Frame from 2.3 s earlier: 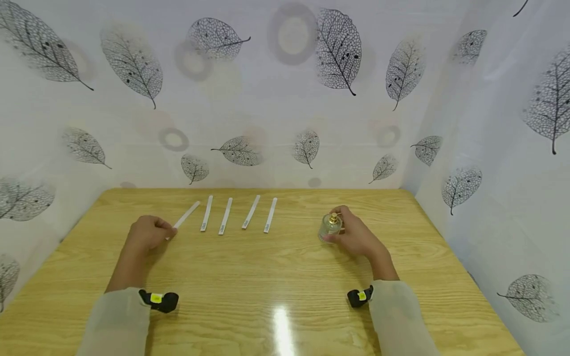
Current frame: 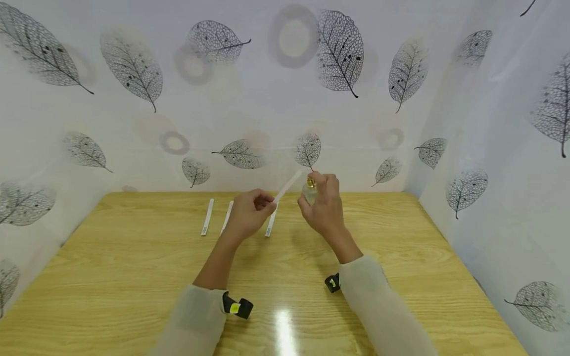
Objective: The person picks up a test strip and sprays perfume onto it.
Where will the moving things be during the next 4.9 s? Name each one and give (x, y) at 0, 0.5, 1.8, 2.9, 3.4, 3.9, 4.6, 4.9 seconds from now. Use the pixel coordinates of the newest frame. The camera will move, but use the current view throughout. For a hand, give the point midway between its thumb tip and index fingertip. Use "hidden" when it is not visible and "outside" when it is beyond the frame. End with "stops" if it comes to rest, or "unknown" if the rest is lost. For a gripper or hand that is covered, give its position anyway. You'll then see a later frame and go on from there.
white paper test strip: (287, 187) (293, 188) (300, 189) stops
left hand: (275, 205) (280, 206) stops

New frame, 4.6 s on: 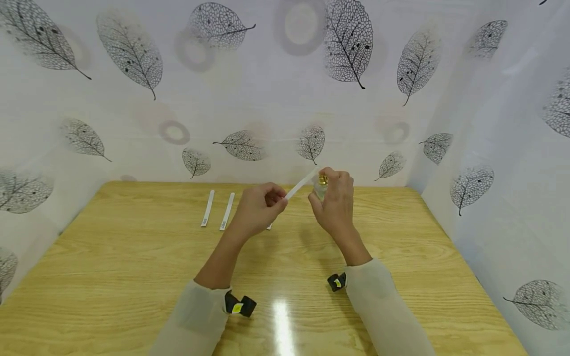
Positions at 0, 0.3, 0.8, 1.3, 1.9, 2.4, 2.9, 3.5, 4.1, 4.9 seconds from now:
white paper test strip: (301, 184) (302, 184) (303, 185) (289, 178) (253, 163) (212, 160) (189, 179) (173, 198) (174, 201) (172, 205)

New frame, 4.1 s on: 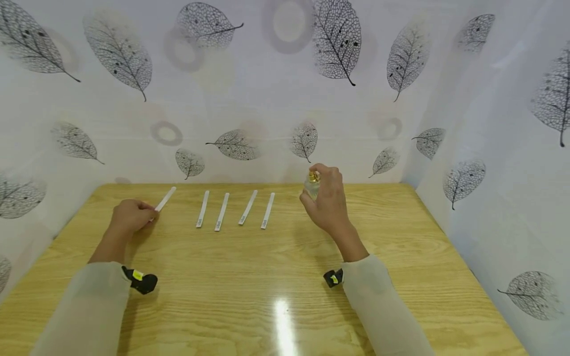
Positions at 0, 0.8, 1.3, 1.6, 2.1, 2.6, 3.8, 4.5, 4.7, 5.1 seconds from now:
white paper test strip: (202, 209) (202, 209) (202, 209) (202, 209) (202, 209) (203, 209) (212, 208) (214, 197) (219, 195) (232, 194)
left hand: (154, 215) (150, 209) (176, 209) (188, 214) (192, 227) (197, 227) (200, 224) (202, 216) (208, 215) (219, 213)

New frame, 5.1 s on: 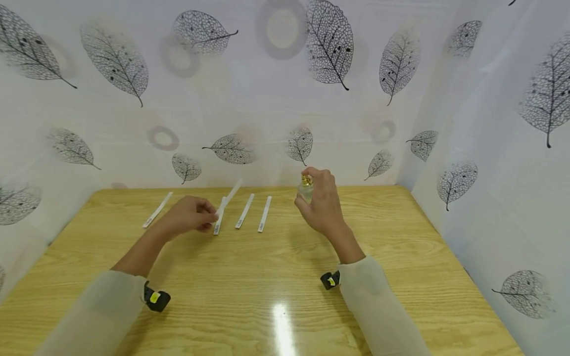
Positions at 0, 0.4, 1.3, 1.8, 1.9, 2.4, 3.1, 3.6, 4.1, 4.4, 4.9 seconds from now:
white paper test strip: (229, 198) (249, 198) (284, 191) (280, 191) (281, 191) (283, 194) stops
left hand: (216, 217) (235, 219) (271, 217) (270, 218) (269, 217) (272, 221) stops

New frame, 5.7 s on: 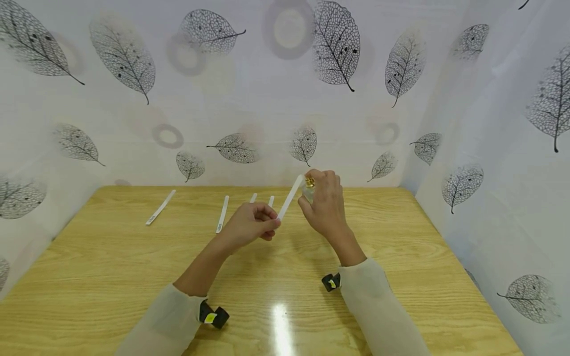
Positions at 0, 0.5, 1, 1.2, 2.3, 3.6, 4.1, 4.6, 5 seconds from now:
white paper test strip: (289, 198) (289, 196) (279, 190) (271, 186) (198, 184) (183, 208) stops
left hand: (279, 223) (277, 222) (268, 215) (261, 210) (193, 201) (173, 221) (165, 219) (177, 212) (197, 216)

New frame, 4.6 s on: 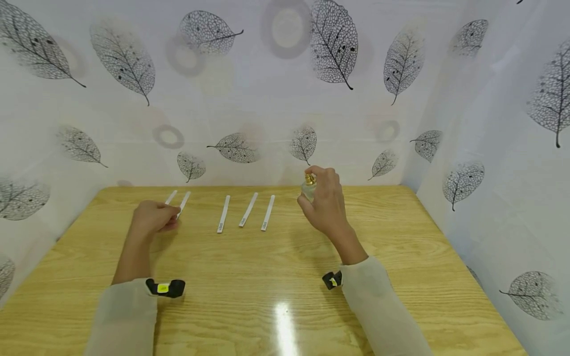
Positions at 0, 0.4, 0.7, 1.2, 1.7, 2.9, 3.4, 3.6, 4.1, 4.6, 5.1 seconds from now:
white paper test strip: (224, 214) (224, 214) (224, 214) (224, 214) (223, 214) (228, 211) (233, 213) (234, 215) (234, 214) (236, 203) (239, 197)
left hand: (178, 212) (198, 215) (208, 217) (218, 224) (221, 230) (218, 231) (219, 231) (219, 230) (219, 227) (219, 219) (224, 213)

